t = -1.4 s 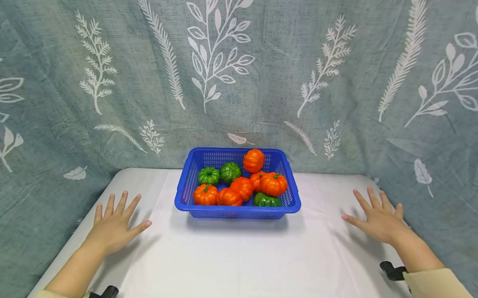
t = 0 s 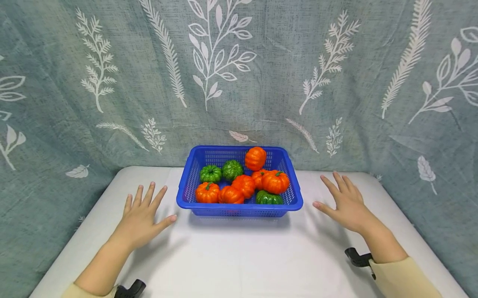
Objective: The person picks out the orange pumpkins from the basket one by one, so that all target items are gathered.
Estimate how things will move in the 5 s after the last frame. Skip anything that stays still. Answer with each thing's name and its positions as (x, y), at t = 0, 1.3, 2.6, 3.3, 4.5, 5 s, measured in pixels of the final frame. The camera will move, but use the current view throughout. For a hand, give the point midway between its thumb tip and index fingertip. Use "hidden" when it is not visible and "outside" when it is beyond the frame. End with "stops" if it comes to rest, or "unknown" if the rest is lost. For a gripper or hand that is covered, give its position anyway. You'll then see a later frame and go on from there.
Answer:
orange pumpkin: (276, 182) (275, 182) (284, 175) (313, 176) stops
left hand: (179, 199) (193, 186) stops
right hand: (321, 187) (283, 176) (287, 173) (316, 174) stops

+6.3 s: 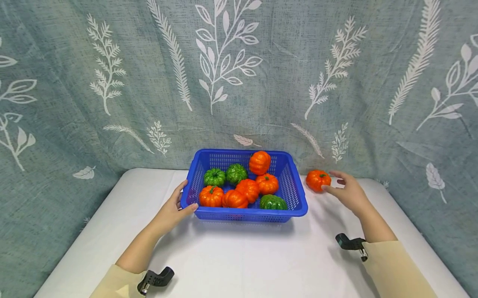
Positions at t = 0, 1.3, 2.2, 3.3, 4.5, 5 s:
orange pumpkin: (260, 163) (260, 163) (259, 163) (280, 163) (348, 183) (351, 190)
right hand: (327, 178) (275, 155) (262, 155) (284, 156) (353, 178) (357, 184)

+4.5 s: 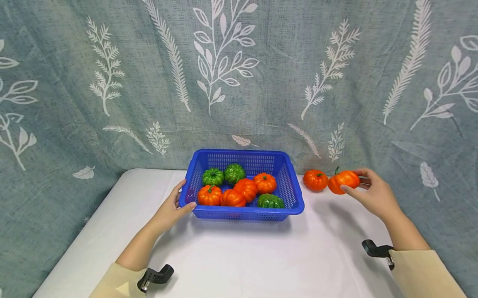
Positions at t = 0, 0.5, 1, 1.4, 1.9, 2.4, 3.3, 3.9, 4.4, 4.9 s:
orange pumpkin: (344, 182) (347, 189) (347, 195) (348, 198) (344, 190) (339, 185) (335, 183) stops
right hand: (348, 177) (353, 183) (353, 188) (356, 192) (354, 187) (349, 184) (347, 181) (340, 182) (311, 177) (273, 181)

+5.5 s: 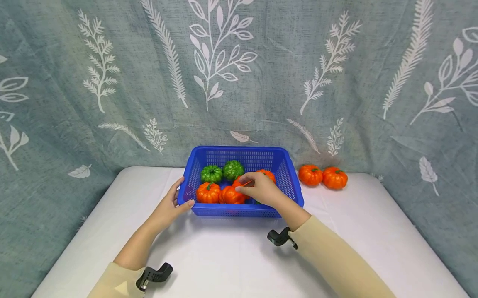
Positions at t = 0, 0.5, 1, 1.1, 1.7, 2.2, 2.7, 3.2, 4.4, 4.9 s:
orange pumpkin: (232, 195) (232, 196) (232, 195) (232, 195) (244, 175) (283, 168) (339, 166) (365, 178) (366, 193) (364, 189)
right hand: (243, 184) (236, 190) (235, 191) (235, 190) (254, 170) (295, 163) (351, 164) (376, 176) (380, 189) (374, 186)

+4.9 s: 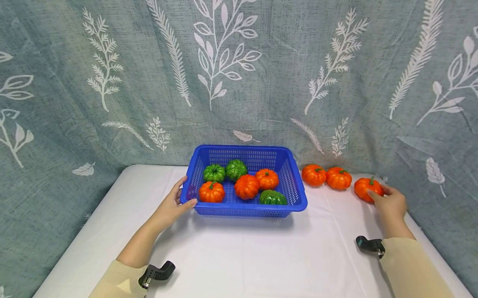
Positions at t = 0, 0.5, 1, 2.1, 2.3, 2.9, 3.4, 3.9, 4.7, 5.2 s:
right hand: (378, 187) (374, 180) (374, 179) (345, 181) (331, 179) (289, 176) (266, 177) (256, 177) (253, 178) (251, 180)

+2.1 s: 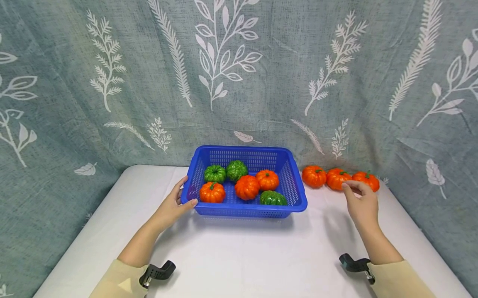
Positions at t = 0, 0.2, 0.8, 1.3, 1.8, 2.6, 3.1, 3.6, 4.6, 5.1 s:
orange pumpkin: (247, 188) (247, 188) (247, 188) (247, 188) (247, 188) (246, 188) (245, 189) (246, 184) (294, 180) (322, 183)
right hand: (345, 182) (331, 180) (289, 177) (266, 177) (256, 178) (253, 179) (251, 181) (254, 176) (306, 173) (332, 177)

